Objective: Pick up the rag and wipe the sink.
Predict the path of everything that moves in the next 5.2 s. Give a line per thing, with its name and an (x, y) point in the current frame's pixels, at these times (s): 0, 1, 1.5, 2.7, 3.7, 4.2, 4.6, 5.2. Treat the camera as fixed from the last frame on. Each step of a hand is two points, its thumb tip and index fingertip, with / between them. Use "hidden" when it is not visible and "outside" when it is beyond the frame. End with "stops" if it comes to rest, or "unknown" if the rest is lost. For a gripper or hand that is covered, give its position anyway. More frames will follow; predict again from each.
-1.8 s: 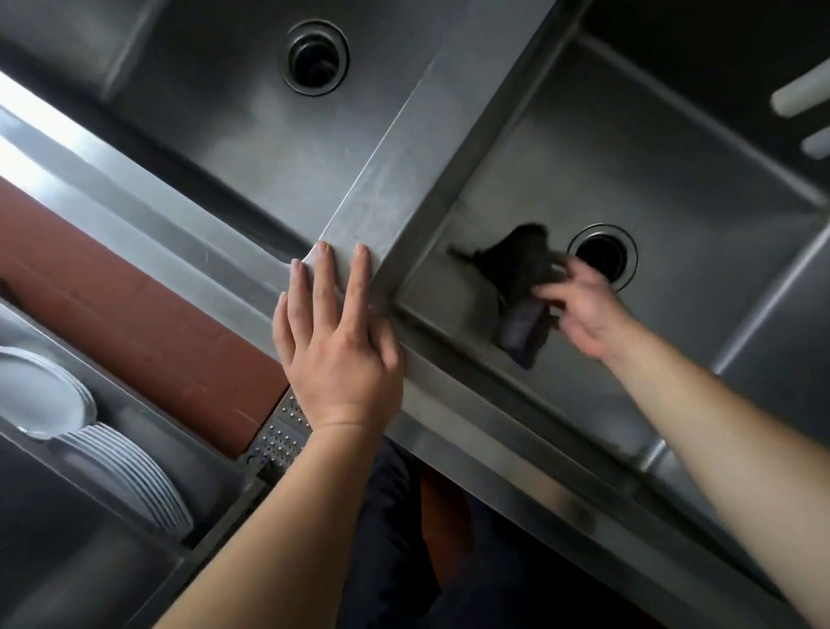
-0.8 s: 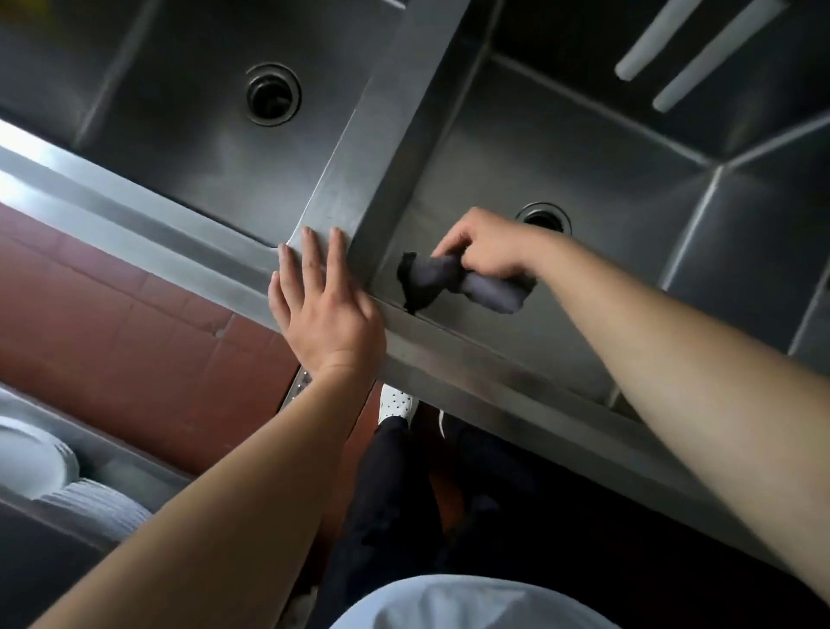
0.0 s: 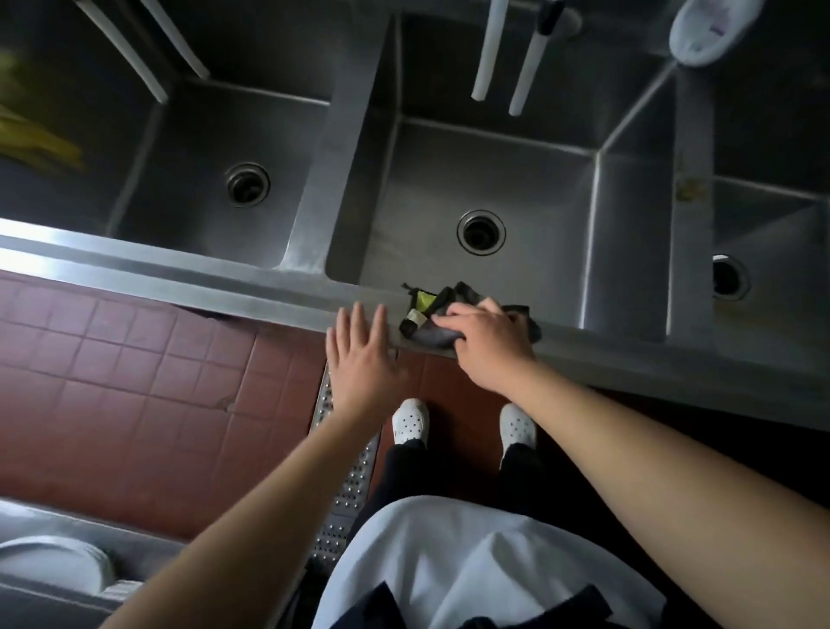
dark gray rag with yellow lining: (460, 319) (746, 293) (685, 244) (707, 116) (684, 310) (811, 357) outside outside
left hand: (395, 356)/(371, 296) (584, 327)/(543, 300) (579, 313)/(549, 319) (574, 316)/(549, 321) (583, 310)/(548, 318) (685, 368)/(658, 303) outside outside
right hand: (460, 336)/(426, 313) (751, 321)/(721, 294) (659, 250)/(693, 209) (692, 112)/(717, 81) (668, 333)/(671, 300) (821, 339)/(765, 337) outside outside

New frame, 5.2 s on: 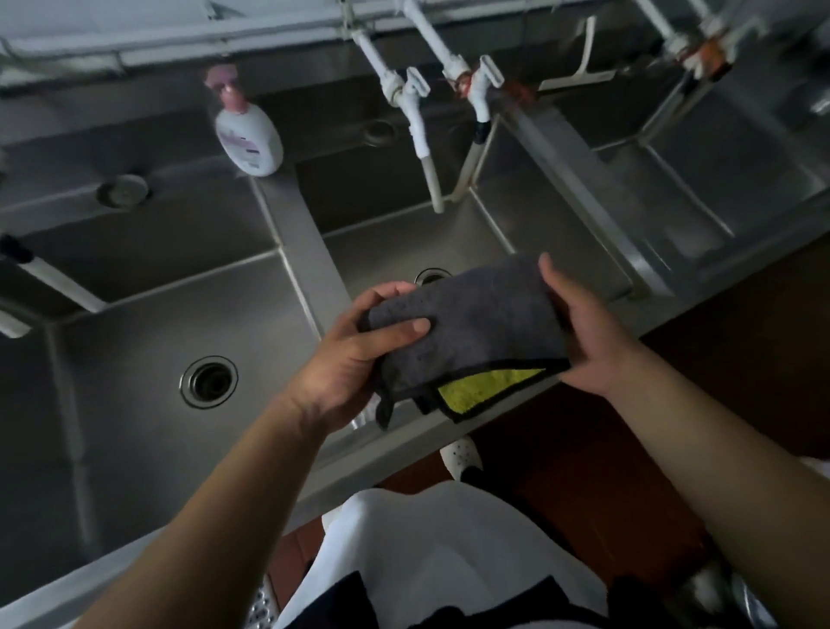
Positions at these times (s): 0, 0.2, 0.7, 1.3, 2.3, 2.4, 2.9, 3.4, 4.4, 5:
dark gray rag with yellow lining: (469, 335) (483, 345) (517, 264) (471, 297) (405, 273) (406, 276) (431, 355) (353, 253) (445, 340) (461, 341)
left hand: (425, 330)/(424, 301) (460, 337)/(443, 320) (528, 287)/(517, 263) (452, 269)/(463, 273) (348, 270)/(340, 260) (346, 263)/(337, 253) (344, 271)/(337, 257) (341, 271)/(322, 242) (344, 272)/(321, 242) (471, 368)/(472, 352)
right hand: (536, 259)/(481, 290) (529, 309)/(494, 320) (516, 279)/(499, 258) (464, 299)/(446, 261) (402, 286)/(398, 262) (397, 285)/(391, 262) (438, 380)/(420, 367) (330, 262)/(335, 242) (463, 371)/(448, 376) (546, 315)/(543, 312)

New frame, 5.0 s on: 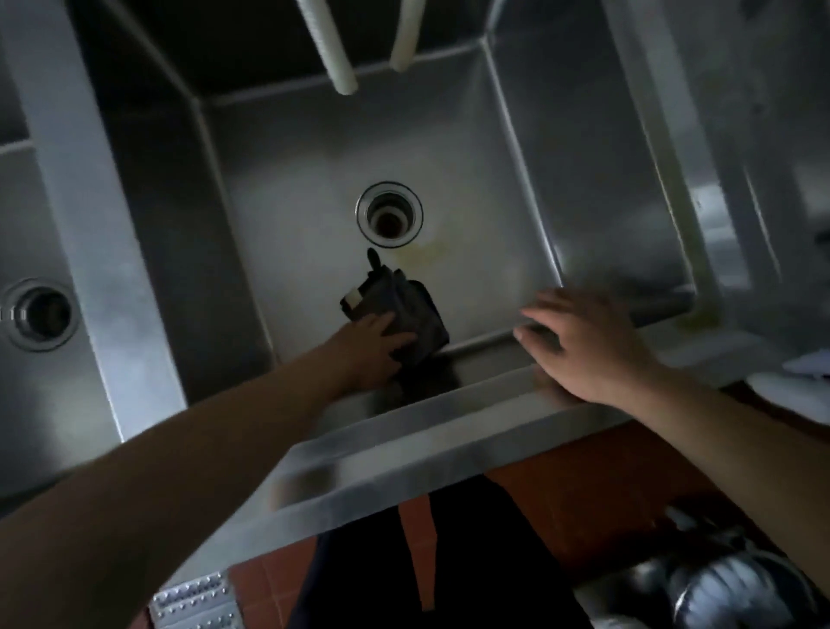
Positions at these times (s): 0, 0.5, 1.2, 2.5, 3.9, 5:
dark gray rag with yellow lining: (399, 314) (387, 261) (467, 218) (470, 86) (401, 320) outside
left hand: (402, 360)/(414, 331) (410, 307)/(411, 267) (468, 271)/(477, 238) (498, 138)/(488, 97) (408, 321)/(367, 300) outside
right hand: (518, 328)/(522, 311) (506, 316)/(524, 300) (518, 325)/(534, 317) (522, 326)/(534, 329) (522, 316)/(530, 304) outside

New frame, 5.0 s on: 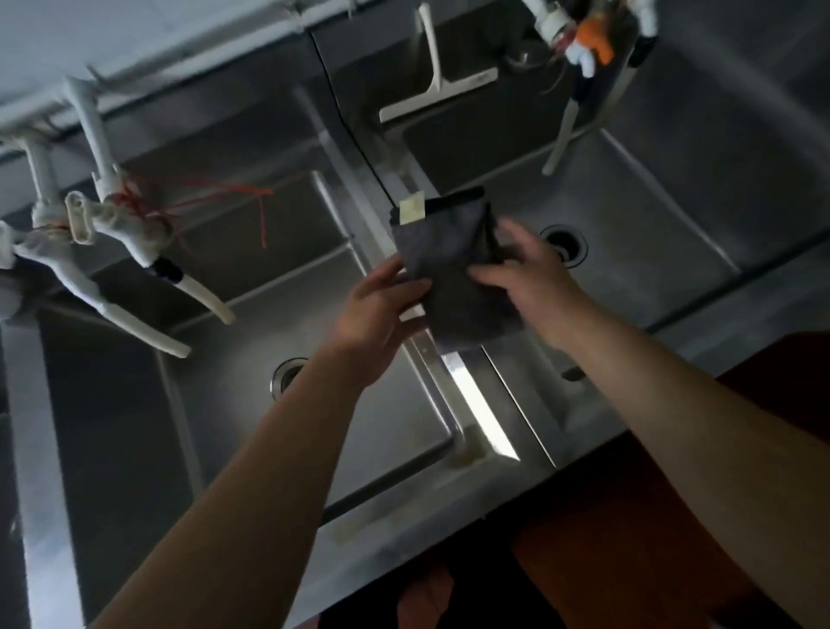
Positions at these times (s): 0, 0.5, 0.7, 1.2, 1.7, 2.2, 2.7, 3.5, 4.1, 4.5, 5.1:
dark gray rag with yellow lining: (454, 270) (437, 243) (381, 184) (358, 224) (455, 403) (316, 535) (308, 561) (325, 548) outside (186, 622) (397, 508)
left hand: (428, 294)/(430, 255) (374, 431)/(355, 396) (342, 434)/(323, 404) (316, 460)/(293, 433) (301, 514)/(302, 492) (208, 572)/(203, 534) outside/(147, 609) outside outside outside/(128, 609) (376, 576)/(361, 529)
right hand: (470, 273)/(481, 221) (430, 275)/(425, 241) (375, 215)/(368, 189) (355, 259)/(347, 228) (444, 453)/(444, 401) (311, 591)/(302, 534) (335, 589)/(300, 561) (358, 564)/(311, 555) outside outside (445, 528)/(387, 528)

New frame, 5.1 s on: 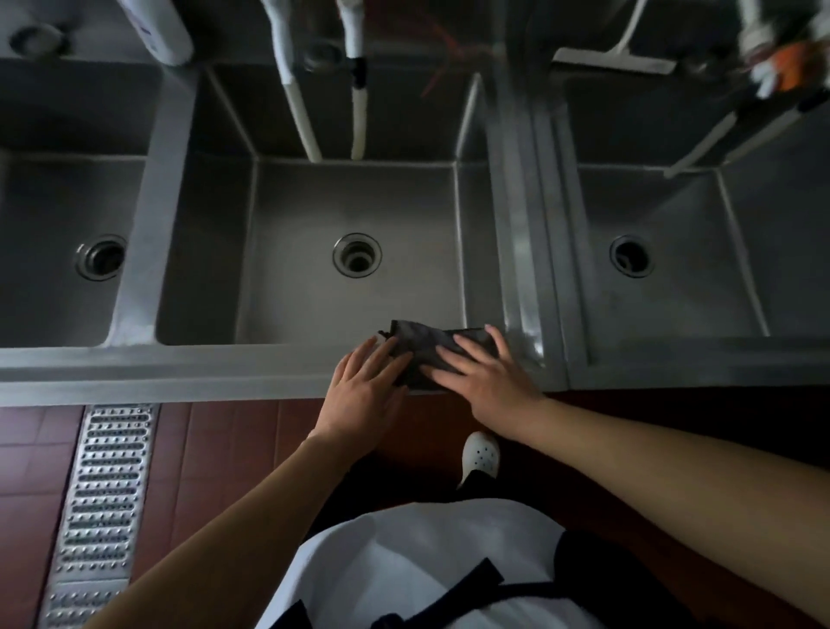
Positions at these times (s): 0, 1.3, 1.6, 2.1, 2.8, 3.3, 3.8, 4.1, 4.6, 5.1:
dark gray rag with yellow lining: (438, 353) (570, 168) (547, 105) (551, 130) (613, 198) (575, 256) (569, 218) (559, 188) (567, 320) (613, 319)
left hand: (401, 391)/(403, 354) (515, 157)/(517, 136) (513, 144)/(512, 121) (521, 159)/(513, 138) (580, 201)/(554, 174) (580, 201)/(554, 174) (581, 200)/(558, 171) (579, 203)/(556, 174) (579, 205)/(558, 176) (624, 299)/(619, 300)
right hand: (468, 386)/(422, 365) (540, 174)/(557, 148) (529, 112)/(544, 92) (540, 152)/(548, 118) (614, 205)/(608, 190) (556, 279)/(554, 253) (545, 234)/(545, 213) (540, 205)/(538, 182) (560, 337)/(546, 322) (751, 287)/(729, 294)

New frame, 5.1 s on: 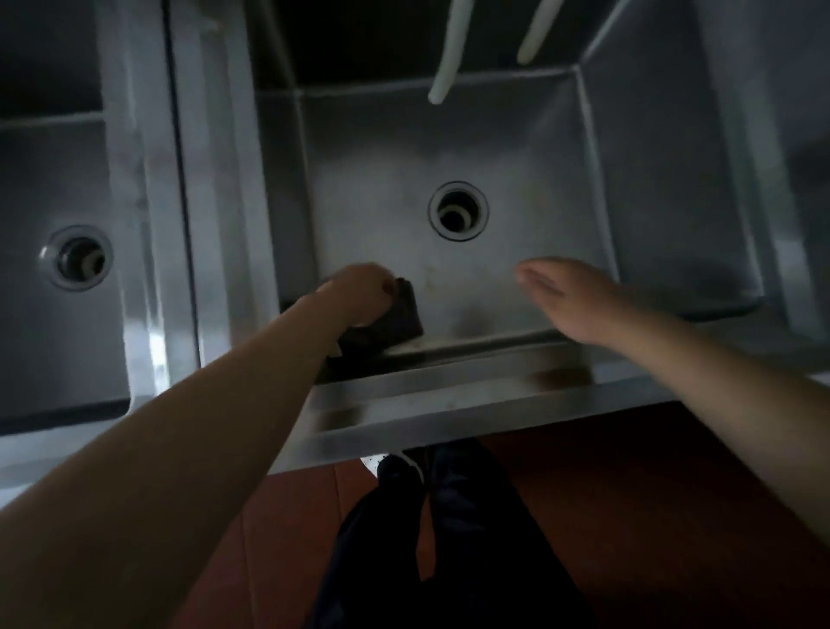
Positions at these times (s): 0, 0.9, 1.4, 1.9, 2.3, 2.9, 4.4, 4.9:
dark gray rag with yellow lining: (376, 322) (397, 287) (523, 291) (525, 151) (526, 300) (596, 248) (382, 142) (363, 116)
left hand: (384, 294)/(392, 291) (405, 313)/(406, 295) (513, 322)/(536, 313) (538, 184)/(546, 155) (525, 335)/(545, 319) (592, 273)/(609, 266) (408, 156)/(389, 131) (400, 111)/(366, 95)
right hand: (520, 273)/(515, 277) (539, 276)/(535, 260) (618, 252)/(622, 236) (628, 282)/(613, 251) (625, 280)/(631, 241) (670, 165)/(677, 110) (554, 241)/(549, 193) (522, 259)/(528, 187)

